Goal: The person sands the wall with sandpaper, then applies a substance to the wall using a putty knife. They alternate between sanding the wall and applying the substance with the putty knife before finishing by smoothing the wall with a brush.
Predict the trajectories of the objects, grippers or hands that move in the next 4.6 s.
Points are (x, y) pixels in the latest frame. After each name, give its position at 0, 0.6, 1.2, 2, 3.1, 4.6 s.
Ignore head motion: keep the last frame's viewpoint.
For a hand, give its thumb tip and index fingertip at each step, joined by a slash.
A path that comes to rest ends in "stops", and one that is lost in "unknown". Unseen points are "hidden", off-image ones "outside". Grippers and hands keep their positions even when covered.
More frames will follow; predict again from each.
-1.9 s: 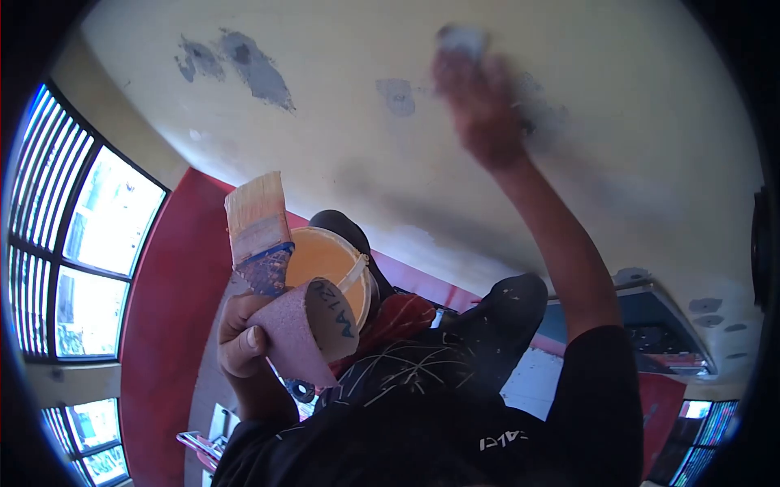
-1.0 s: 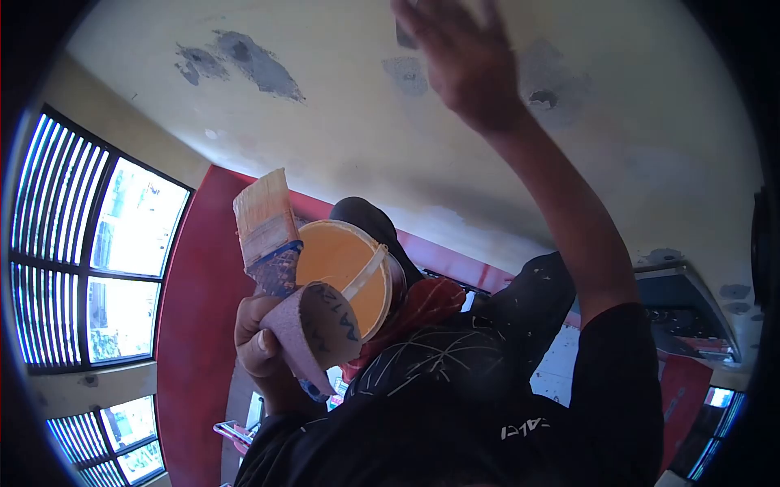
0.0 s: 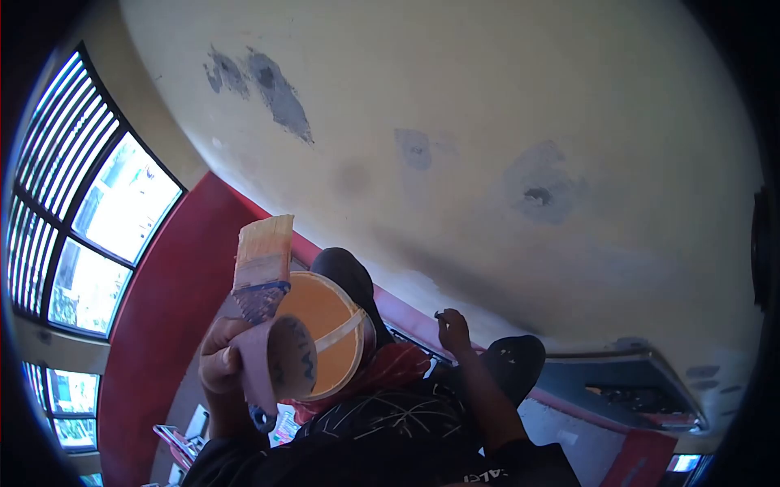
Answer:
paint bucket with orange paint: (317, 326) (303, 284) (319, 407) (346, 407) (278, 354) (283, 357)
blue-handled paintbrush: (261, 280) (256, 259) (261, 298) (292, 303) (349, 303) (402, 310)
large folded maroon sandpaper sheet: (275, 362) (291, 344) (318, 358) (356, 352) (410, 348) (421, 354)
small sandpaper piece: (440, 318) (471, 88) (432, 333) (453, 298) (309, 320) (346, 315)
left hand: (224, 355)/(261, 354) (232, 336)/(271, 329) (252, 361)/(294, 327) (300, 368)/(335, 340) (399, 415)/(373, 390) (402, 438)/(378, 402)
right hand: (440, 318)/(439, 316) (472, 152)/(452, 116) (436, 329)/(428, 327) (472, 302)/(467, 289) (399, 360)/(377, 319) (414, 359)/(382, 311)

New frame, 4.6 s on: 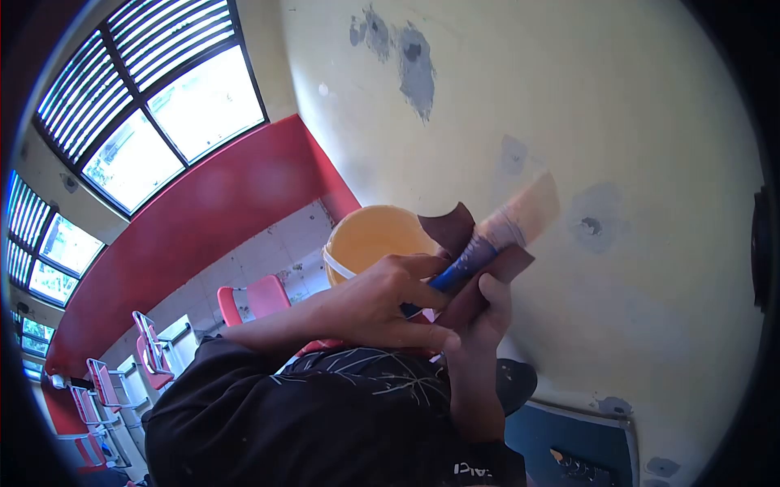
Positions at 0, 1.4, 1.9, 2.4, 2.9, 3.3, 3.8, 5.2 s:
paint bucket with orange paint: (375, 243) (366, 243) (386, 288) (384, 272) (398, 260) (394, 240) (388, 233) (386, 193)
blue-handled paintbrush: (495, 235) (514, 240) (506, 241) (516, 273) (529, 270) (518, 230) (505, 219) (481, 160)
large folded maroon sandpaper sheet: (490, 280) (482, 269) (476, 274) (486, 301) (506, 306) (501, 262) (489, 248) (470, 184)
small sandpaper piece: (447, 228) (435, 231) (415, 237) (334, 146) (350, 94) (391, 77) (371, 78) (406, 45)
left hand: (452, 345)/(437, 313) (449, 295)/(424, 268) (391, 231)/(405, 218) (310, 145)/(313, 138) (353, 99)/(346, 98) (400, 90)/(394, 77) (388, 91)/(377, 78) (422, 71)/(413, 50)
right hand: (487, 277)/(471, 239) (468, 277)/(462, 255) (463, 284)/(455, 265) (479, 308)/(462, 292) (501, 322)/(485, 303) (497, 279)/(483, 272) (482, 269)/(468, 263) (463, 205)/(449, 193)

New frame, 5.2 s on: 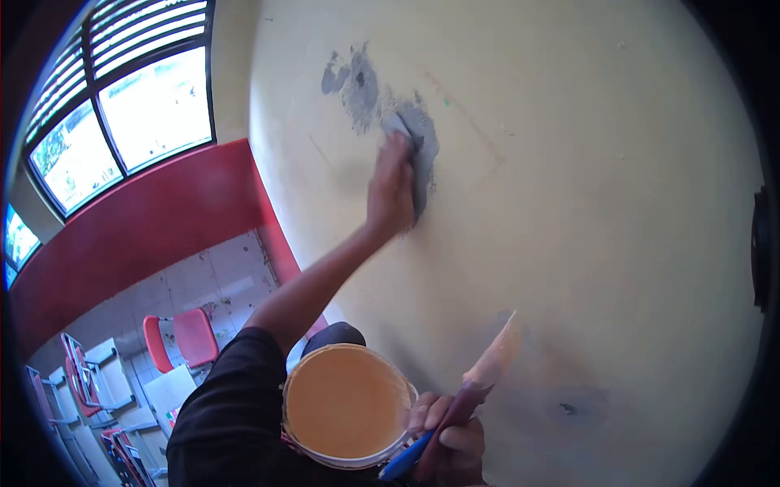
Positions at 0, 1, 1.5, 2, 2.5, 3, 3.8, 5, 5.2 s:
paint bucket with orange paint: (349, 404) (348, 424) (346, 427) (350, 426) (345, 429) (352, 429) stops
blue-handled paintbrush: (478, 377) (483, 411) (483, 416) (486, 421) (482, 431) (485, 431) (490, 426) (483, 426) (484, 433)
large folded maroon sandpaper sheet: (458, 412) (461, 444) (457, 450) (463, 452) (460, 461) (462, 461) (467, 455) (460, 457) (460, 463)
small sandpaper piece: (399, 127) (420, 95) (402, 87) (424, 91) (353, 152) (346, 273) (359, 195) (422, 210) (365, 170)
left hand: (411, 171)/(406, 138) (431, 143)/(435, 113) (414, 124)/(413, 95) (421, 133)/(427, 99) (360, 195)/(359, 162) (337, 280)/(351, 264) (361, 214)/(358, 197) (417, 226)/(412, 194) (375, 186)/(368, 163)
right hand: (445, 437)/(432, 422) (448, 464)/(433, 451) (442, 469)/(430, 458) (448, 472)/(437, 459) (445, 482)/(436, 467) (448, 480)/(440, 466) (454, 477)/(446, 462) (449, 476)/(441, 462) (447, 482)/(440, 468)

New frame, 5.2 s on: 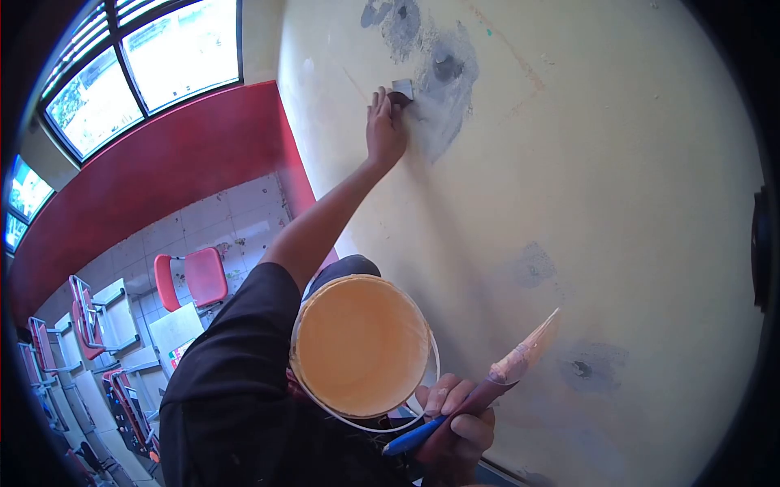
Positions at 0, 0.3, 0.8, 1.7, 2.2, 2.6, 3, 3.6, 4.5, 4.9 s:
small sandpaper piece: (401, 94) (480, 124) (375, 77) (406, 95) (400, 82) (389, 75) (406, 94) (427, 100) (409, 71) (410, 66)
left hand: (409, 110)/(404, 88) (469, 150)/(484, 116) (380, 85)/(371, 67) (398, 109)/(394, 87) (403, 99)/(390, 79) (395, 95)/(373, 78) (409, 105)/(405, 115) (444, 113)/(419, 97) (422, 84)/(411, 68) (421, 72)/(411, 59)

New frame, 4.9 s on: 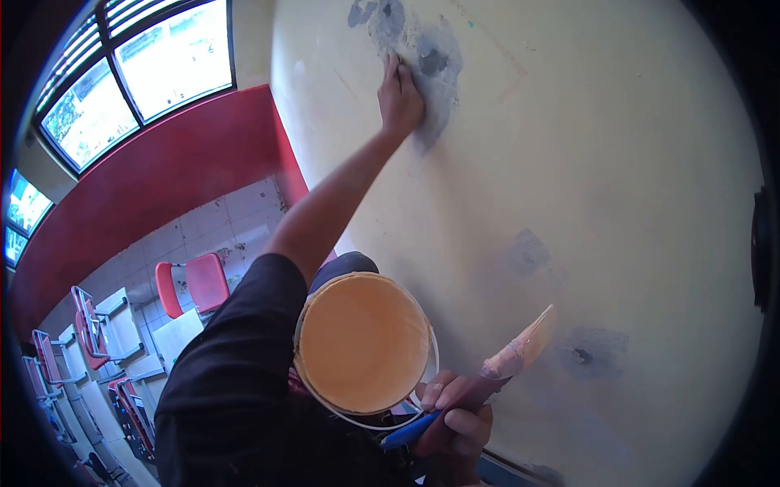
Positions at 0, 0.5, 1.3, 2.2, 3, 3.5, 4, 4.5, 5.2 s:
paint bucket with orange paint: (363, 343) (347, 339) (360, 353) (361, 359) (369, 362) (366, 360) (369, 362) (376, 372) (363, 371)
blue-handled paintbrush: (500, 364) (490, 364) (508, 381) (508, 387) (508, 385) (513, 387) (512, 391) stops
large folded maroon sandpaper sheet: (470, 397) (460, 397) (474, 412) (473, 417) (476, 416) (479, 416) (476, 420) (469, 427) (472, 426)
small sandpaper piece: (395, 61) (438, 101) (426, 60) (376, 176) (342, 183) (397, 40) outside (336, 168) outside
left hand: (406, 66)/(396, 54) (442, 125)/(437, 91) (433, 105)/(427, 69) (375, 197)/(382, 177) (341, 195)/(349, 176) (404, 61)/(401, 34) (415, 20)/outside (333, 177)/(339, 165) outside/(381, 0)
right hand: (451, 420)/(447, 400) (441, 424)/(436, 403) (454, 432)/(449, 414) (456, 437)/(452, 418) (460, 434)/(454, 414) (462, 435)/(457, 416) (461, 437)/(455, 420) (452, 449)/(448, 432) (454, 446)/(448, 427)

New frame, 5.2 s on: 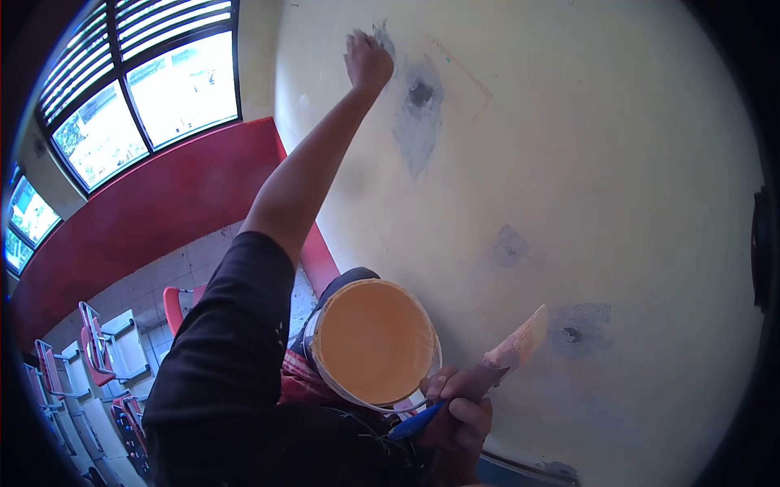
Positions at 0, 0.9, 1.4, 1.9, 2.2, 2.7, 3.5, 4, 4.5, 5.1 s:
paint bucket with orange paint: (372, 341) (389, 339) (391, 348) (397, 350) (391, 351) (398, 347) (391, 350) (388, 344) (387, 350) (382, 343)
blue-handled paintbrush: (501, 357) (510, 354) (508, 364) (512, 373) (512, 376) (512, 371) (508, 372) (512, 367) (510, 375) (505, 364)
large folded maroon sandpaper sheet: (470, 387) (483, 382) (482, 393) (485, 399) (481, 403) (484, 397) (480, 398) (482, 393) (478, 400) (474, 392)
small sandpaper piece: (363, 40) (354, 116) (351, 150) (351, 234) (378, 93) (325, 259) (345, 210) (390, 124) (364, 95) (359, 97)
left hand: (377, 41)/(375, 42) (405, 29)/(395, 4) (358, 162)/(354, 147) (350, 248)/(355, 235) (385, 107)/(378, 85) (330, 251)/(331, 244) (344, 218)/(347, 205) (392, 146)/(391, 124) (380, 104)/(375, 95) (373, 104)/(367, 96)
right hand: (456, 408)/(449, 389) (473, 400)/(466, 384) (467, 410)/(464, 393) (470, 416)/(466, 397) (466, 422)/(460, 404) (471, 413)/(468, 397) (468, 416)/(463, 399) (469, 415)/(463, 395) (466, 418)/(463, 399) (461, 411)/(455, 392)

